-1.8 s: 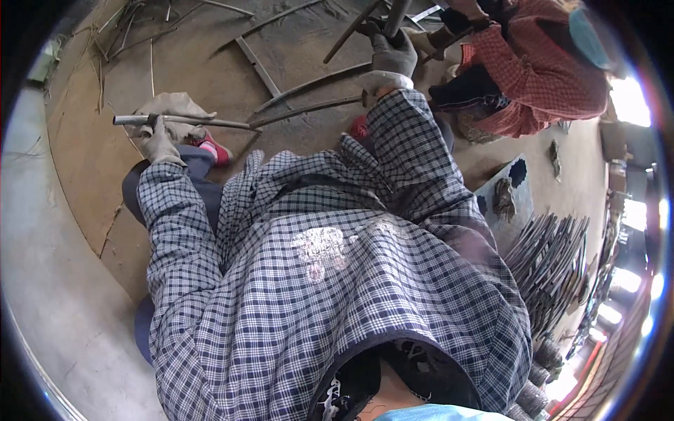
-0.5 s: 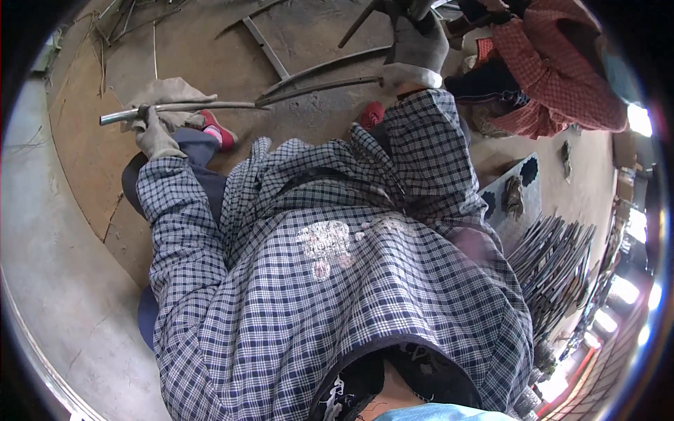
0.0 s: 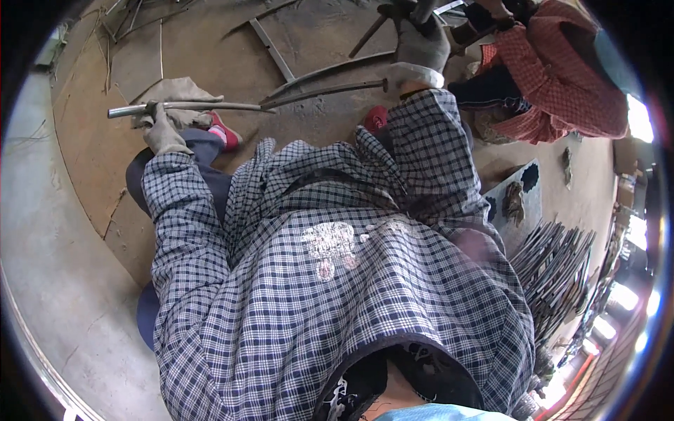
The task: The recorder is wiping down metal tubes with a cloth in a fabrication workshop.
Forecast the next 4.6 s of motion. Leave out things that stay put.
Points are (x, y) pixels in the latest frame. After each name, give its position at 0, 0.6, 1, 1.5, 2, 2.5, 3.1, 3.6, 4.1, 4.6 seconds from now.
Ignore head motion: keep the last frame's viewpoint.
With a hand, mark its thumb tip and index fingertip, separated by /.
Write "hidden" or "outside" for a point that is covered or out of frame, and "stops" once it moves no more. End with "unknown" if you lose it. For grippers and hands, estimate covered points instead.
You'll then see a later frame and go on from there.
H-shaped metal tube frame: (324, 91) (321, 93) (320, 92) (327, 97) (271, 100) (267, 90) (272, 93) (271, 94) (275, 102) (296, 104)
light gray cloth: (177, 99) (177, 105) (175, 104) (183, 92) (164, 29) (202, 17) (206, 5) (190, 9) outside (242, 43)
left hand: (158, 101)/(157, 103) (151, 119)/(154, 124) (155, 108)/(158, 113) (171, 92)/(160, 92) (170, 36)/(157, 33) outside (219, 11)/(201, 15) (207, 21)/(191, 16) (292, 15)/(272, 15) (177, 57)/(182, 52)
right hand: (398, 16)/(404, 4) (368, 8)/outside (379, 9)/outside (415, 36)/(419, 25) (422, 68)/(425, 64) (401, 76)/(404, 76) (385, 100)/(386, 102) (406, 104)/(414, 94) (314, 108)/(313, 100) (279, 92)/(277, 85)

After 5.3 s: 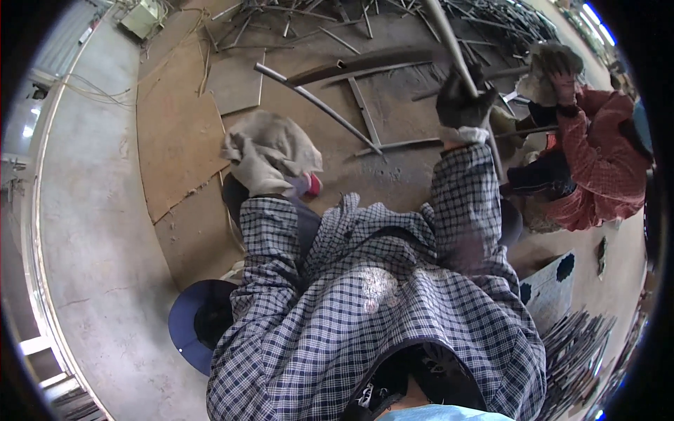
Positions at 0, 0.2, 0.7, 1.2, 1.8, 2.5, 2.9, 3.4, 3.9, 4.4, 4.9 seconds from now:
H-shaped metal tube frame: (369, 61) (383, 86) (399, 130) (383, 111) (381, 106) (402, 123) (398, 137) (398, 134) (394, 128) (403, 133) (406, 134)
light gray cloth: (272, 145) (245, 109) (287, 73) (284, 92) (271, 80) (289, 81) (293, 90) (292, 83) (284, 83) (300, 84) (296, 85)
steel wool scrubber: hidden hidden hidden (471, 332) (463, 329) (532, 255) (490, 132) (485, 137) (485, 144) (484, 151) (482, 152)
left hand: (246, 138)/(235, 133) (222, 102)/(215, 100) (303, 70)/(309, 75) (285, 75)/(274, 78) (272, 75)/(277, 86) (292, 76)/(284, 68) (289, 86)/(280, 79) (285, 85)/(276, 80) (283, 89)/(280, 85) (295, 81)/(288, 75) (304, 75)/(301, 74)
right hand: (501, 94)/(477, 70) (484, 124)/(471, 113) (412, 122)/(392, 111) (458, 165)/(451, 167) (462, 302)/(469, 315) (530, 263)/(542, 253) (470, 150)/(491, 131) (471, 164)/(485, 151) (475, 140)/(475, 135) (456, 133)/(450, 127) (473, 138)/(464, 136)

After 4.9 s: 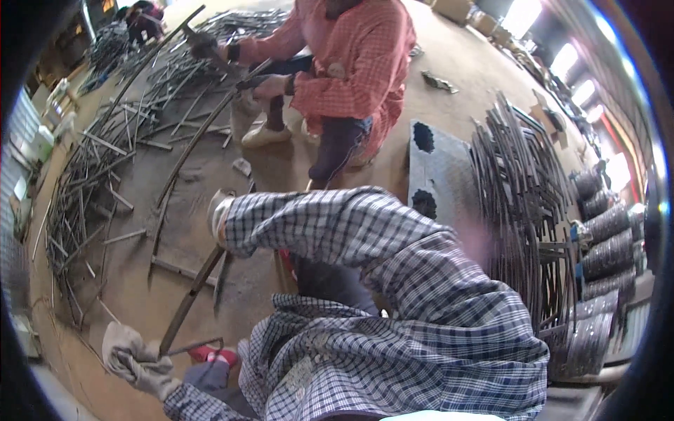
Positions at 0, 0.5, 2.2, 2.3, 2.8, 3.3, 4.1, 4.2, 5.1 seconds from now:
H-shaped metal tube frame: (200, 279) (200, 279) (198, 289) (194, 292) (192, 297) (188, 290) (193, 297) (197, 289) (196, 285)
light gray cloth: (126, 349) (127, 333) (129, 346) (128, 351) (126, 351) (122, 346) (129, 351) (127, 342) (127, 343)
steel wool scrubber: (237, 227) (241, 224) hidden hidden hidden (209, 251) (203, 277) (203, 280) (195, 287)
left hand: (120, 341)/(119, 338) (126, 337)/(125, 336) (127, 351)/(125, 351) (124, 348)/(125, 349) (118, 352)/(125, 351) (114, 346)/(111, 344) (122, 342)/(119, 337) stops
right hand: (223, 226)/(220, 231) (239, 221)/(239, 219) (238, 221)/(241, 216) (233, 223)/(239, 220) (240, 225)/(240, 223) (228, 245)/(222, 238) (226, 241)/(227, 238) (212, 269)/(210, 265) (208, 271)/(207, 266)

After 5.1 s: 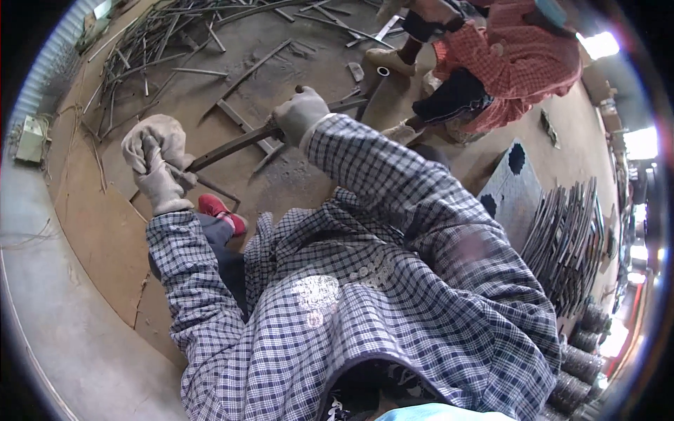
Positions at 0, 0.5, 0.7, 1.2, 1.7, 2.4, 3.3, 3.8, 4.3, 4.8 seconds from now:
H-shaped metal tube frame: (272, 128) (276, 128) (274, 125) (269, 127) (271, 130) (262, 134) (266, 128) (263, 126) (255, 134) (273, 119)
light gray cloth: (156, 145) (157, 144) (154, 142) (154, 139) (157, 141) (149, 152) (156, 136) (161, 130) (172, 124) (85, 197)
steel wool scrubber: (274, 128) (314, 116) (283, 122) (303, 116) (329, 111) hidden (265, 130) (226, 141) (222, 148) (204, 153)
left hand: (149, 136)/(149, 141) (149, 137)/(151, 139) (147, 134)/(148, 136) (146, 131)/(149, 133) (154, 129)/(159, 135) (145, 139)/(142, 144) (155, 120)/(154, 124) (158, 121)/(155, 122) (173, 130)/(172, 128) (73, 177)/(75, 182)
right hand: (292, 124)/(293, 120) (320, 119)/(325, 118) (295, 119)/(302, 117) (310, 116)/(314, 114) (341, 111)/(343, 109) (334, 104)/(336, 104) (271, 131)/(275, 120) (233, 147)/(241, 134) (225, 153)/(227, 144) (211, 156)/(217, 148)

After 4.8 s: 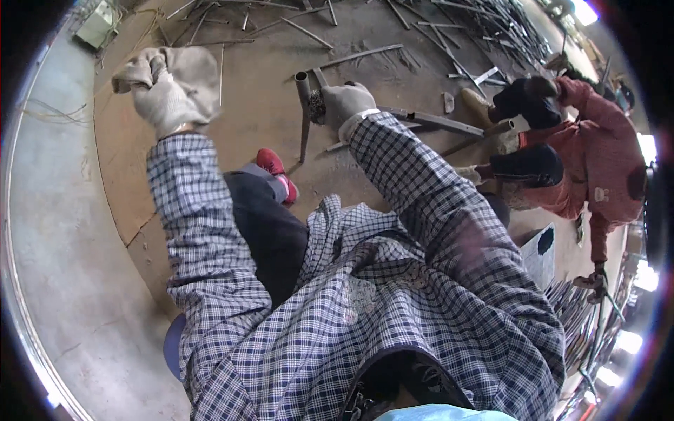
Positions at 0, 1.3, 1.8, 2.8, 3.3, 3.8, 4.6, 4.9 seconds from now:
H-shaped metal tube frame: (400, 114) (406, 113) (396, 126) (402, 121) (422, 128) (413, 125) (429, 123) (429, 120)
light gray cloth: (177, 76) (318, 68) (312, 80) (328, 79) (336, 88) (339, 80) (358, 76) (356, 71)
steel wool scrubber: (318, 106) (332, 96) (342, 104) (361, 120) (348, 121) (339, 114) (415, 123) (412, 119)
left hand: (179, 46)/(172, 54) (312, 73)/(306, 52) (314, 70)/(312, 61) (326, 85)/(316, 68) (336, 90)/(325, 69) (339, 89)/(325, 74) (356, 78)/(349, 59) (353, 74)/(347, 59)
right hand: (325, 113)/(333, 110) (319, 98)/(327, 86) (335, 120)/(339, 123) (363, 123)/(370, 122) (355, 126)/(358, 125) (336, 122)/(334, 118) (421, 125)/(422, 124) (406, 123)/(407, 121)

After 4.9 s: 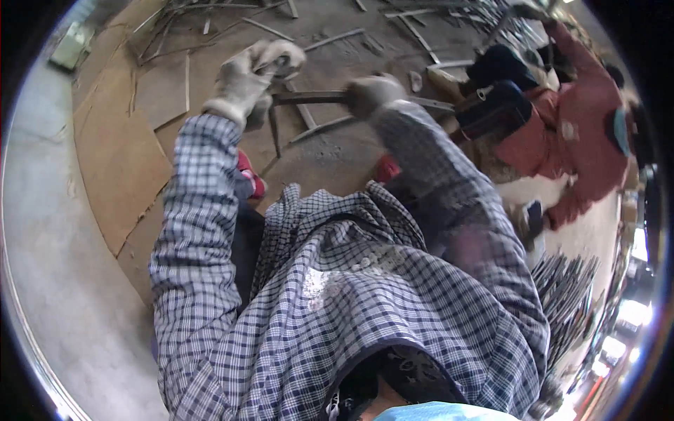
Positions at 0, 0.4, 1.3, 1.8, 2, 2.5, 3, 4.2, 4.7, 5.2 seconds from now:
H-shaped metal tube frame: (360, 98) (369, 91) (372, 93) (376, 93) (371, 93) (369, 95) (369, 97) (369, 99) (384, 100) (385, 94)
light gray cloth: (276, 63) (286, 56) (283, 61) (280, 65) (267, 67) (277, 67) (281, 65) (292, 63) stops
steel wool scrubber: (353, 99) (333, 119) (334, 99) (364, 93) (280, 93) (386, 92) (411, 95) (416, 101) (402, 101) (347, 98)
left hand: (272, 66)/(266, 52) (286, 56)/(287, 45) (283, 50)/(275, 45) (288, 54)/(278, 48) (276, 53)/(270, 44) (281, 55)/(274, 44) (286, 56)/(278, 50) (295, 45)/(290, 45) (299, 51)/(285, 39) (300, 63)/(295, 45)
right hand: (346, 105)/(348, 102) (352, 121)/(349, 108) (349, 90)/(341, 87) (375, 90)/(368, 87) (280, 91)/(280, 85) (403, 93)/(390, 90) (431, 98)/(416, 95) (428, 105)/(420, 94) (418, 101)/(402, 92) (359, 93)/(350, 89)

